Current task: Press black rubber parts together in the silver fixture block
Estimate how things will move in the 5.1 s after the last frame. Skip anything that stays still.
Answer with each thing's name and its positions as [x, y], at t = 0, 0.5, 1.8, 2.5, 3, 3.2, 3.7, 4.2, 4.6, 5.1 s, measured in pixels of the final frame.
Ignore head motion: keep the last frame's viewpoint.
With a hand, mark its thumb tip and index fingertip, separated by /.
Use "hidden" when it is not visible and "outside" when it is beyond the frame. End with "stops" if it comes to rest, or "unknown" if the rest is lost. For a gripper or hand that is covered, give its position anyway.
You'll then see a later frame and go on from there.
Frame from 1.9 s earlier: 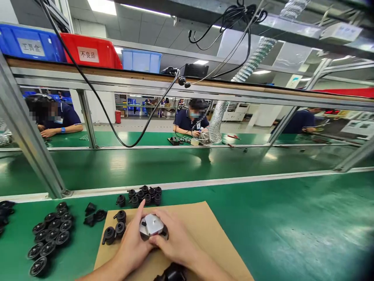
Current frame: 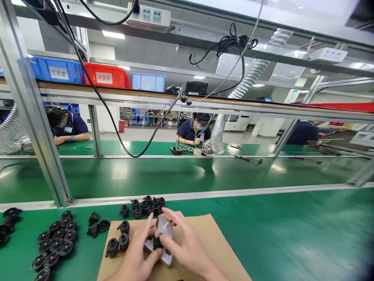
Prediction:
square silver press block: [165, 227] hidden [181, 221] [181, 221] hidden hidden hidden hidden hidden [183, 223]
black rubber part: [158, 243] [163, 271] hidden hidden hidden hidden hidden hidden hidden hidden
black rubber part: hidden hidden [193, 197] [186, 255] stops
black rubber part: [160, 210] [160, 210] [160, 210] [160, 210] [165, 216] [169, 222] [164, 238] [164, 241] [163, 236] [162, 238]
left hand: [160, 248]/[153, 215] outside/[172, 275] [149, 235]/[153, 225] [155, 244]/[157, 227] [152, 259]/[159, 228] [154, 256]/[156, 225] [156, 248]/[155, 224] [156, 245]/[155, 222] [154, 241]/[153, 221] [154, 249]/[154, 223]
right hand: [165, 237]/[162, 211] [174, 222]/[166, 207] [188, 197]/[192, 201] [176, 220]/[173, 224] [170, 207]/[167, 211] [174, 210]/[171, 217] [166, 223]/[168, 232] [165, 229]/[167, 235] [171, 242]/[161, 229] [190, 234]/[175, 212]

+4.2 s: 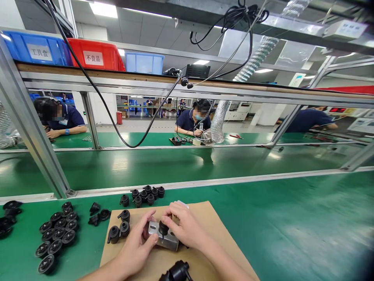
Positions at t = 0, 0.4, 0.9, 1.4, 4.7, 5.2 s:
silver slotted fixture base: [163, 237] [162, 235] [161, 229] [161, 229] [156, 230] [149, 226]
square silver press block: hidden hidden [181, 210] [181, 210] [167, 225] [159, 220]
left hand: [155, 232]/[154, 211] [154, 228]/[152, 210] [153, 235]/[153, 211] [154, 238]/[154, 212] [161, 240]/[158, 204] [155, 232]/[149, 203]
right hand: [164, 217]/[166, 222] [170, 228]/[160, 217] [188, 220]/[174, 201] [184, 222]/[178, 207] [171, 250]/[158, 206] [158, 236]/[155, 218]

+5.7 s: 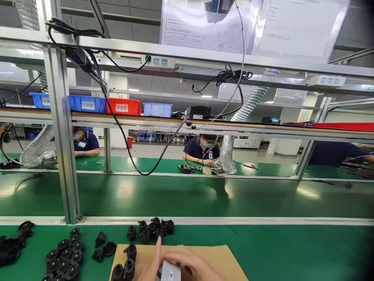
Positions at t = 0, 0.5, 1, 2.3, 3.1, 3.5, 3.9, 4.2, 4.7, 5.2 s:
silver slotted fixture base: [157, 271] [156, 273] outside hidden outside outside [164, 279] outside outside outside
square silver press block: [171, 273] [165, 264] [165, 276] outside [163, 263] [187, 254] stops
black rubber part: hidden hidden hidden hidden hidden [167, 279] outside outside outside outside
black rubber part: [170, 227] [170, 227] [170, 227] [170, 227] [170, 227] [170, 227] [170, 227] [172, 225] [180, 243] [179, 261]
left hand: outside/[160, 235] outside/[152, 233] outside/[158, 236] outside/[160, 237] outside/[153, 236] outside/[169, 266] outside outside/[173, 267] outside/[163, 250] outside/[164, 252]
right hand: outside/[163, 261] outside/[162, 261] outside/[157, 271] outside outside/[161, 251] [189, 270]/[182, 245] [179, 234]/[175, 223] [172, 221]/[172, 222] [186, 237]/[183, 237] [184, 256]/[175, 258]

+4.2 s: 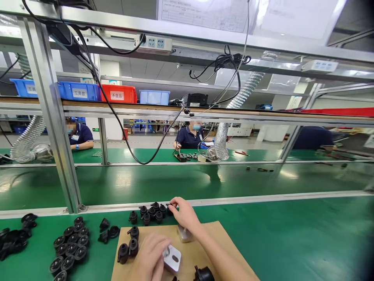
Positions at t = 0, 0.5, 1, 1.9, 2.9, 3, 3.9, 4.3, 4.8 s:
silver slotted fixture base: [169, 256] [171, 255] [172, 255] [173, 256] [171, 253] [172, 254] [169, 249] [165, 250] [164, 249]
square silver press block: [184, 233] [184, 233] [184, 233] hidden hidden hidden [177, 230] [174, 237] [174, 240]
black rubber part: [168, 267] [168, 278] stops
black rubber part: [171, 208] [179, 223] [179, 237] [173, 241] [172, 240] [172, 242] [172, 242] hidden hidden
left hand: [162, 259]/[173, 243] [159, 267]/[163, 230] [161, 265]/[165, 232] [164, 250]/[161, 225] [164, 246]/[160, 223] [164, 246]/[160, 224] [163, 259]/[164, 229] [164, 261]/[165, 229] [166, 258]/[165, 229]
right hand: [171, 205]/[171, 206] [185, 217]/[182, 218] [183, 234]/[175, 236] [177, 245]/[167, 234] [178, 250]/[165, 231] [182, 245]/[171, 221] [178, 246]/[170, 218] [178, 255]/[164, 232] [173, 262]/[163, 226]

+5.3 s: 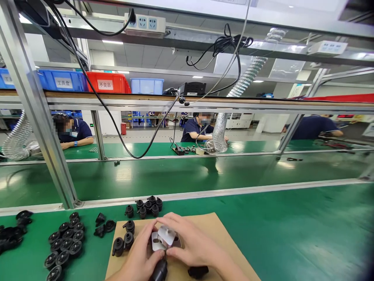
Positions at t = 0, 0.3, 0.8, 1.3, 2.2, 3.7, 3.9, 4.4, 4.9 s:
silver slotted fixture base: [160, 241] [161, 242] [161, 241] [161, 242] [159, 240] [160, 254] [157, 253] [168, 263] [165, 266]
square silver press block: [167, 235] [168, 234] [169, 233] [169, 235] [167, 236] [163, 244] [161, 241] [167, 247] [166, 251]
left hand: [159, 250]/[157, 220] [160, 251]/[155, 217] [160, 252]/[155, 216] [158, 251]/[155, 215] [156, 250]/[155, 215] [169, 273]/[149, 211] [165, 264]/[147, 214] outside/[151, 211] outside/[152, 211]
right hand: [170, 258]/[157, 220] [168, 262]/[161, 213] [169, 264]/[161, 213] [169, 254]/[157, 217] [169, 263]/[158, 222] [177, 261]/[158, 240] [169, 259]/[156, 236] [178, 261]/[161, 235] [170, 273]/[157, 250]

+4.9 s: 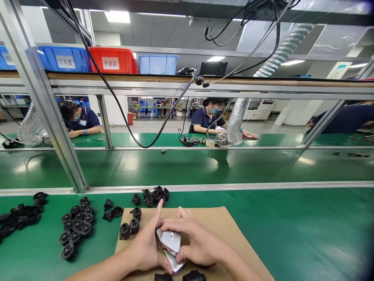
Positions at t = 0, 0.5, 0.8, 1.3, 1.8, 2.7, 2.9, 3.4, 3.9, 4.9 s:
silver slotted fixture base: [171, 254] [164, 235] [169, 234] [166, 231] [169, 233] [173, 233] [173, 231] [172, 232] [172, 231] [170, 229]
square silver press block: [171, 240] [167, 227] [182, 206] hidden hidden hidden hidden hidden hidden [182, 208]
black rubber part: hidden hidden [167, 227] [175, 257] [176, 260] stops
black rubber part: [165, 194] [165, 194] [165, 194] [165, 194] [173, 201] [174, 223] [174, 222] [173, 219] [173, 219] [171, 224]
left hand: [177, 280]/[157, 201] [172, 249]/[155, 200] [166, 234]/[162, 204] [179, 272]/[186, 249] [153, 236]/[165, 214] [163, 233]/[164, 210] [164, 232]/[163, 209] [164, 227]/[163, 209] [164, 227]/[163, 208] [163, 238]/[164, 212]
right hand: [175, 261]/[163, 239] [171, 244]/[157, 216] [182, 219]/[176, 195] [175, 203]/[165, 190] [175, 196]/[171, 192] [175, 216]/[171, 200] [174, 217]/[170, 201] [177, 228]/[168, 212] [176, 226]/[168, 211] [179, 216]/[179, 195]

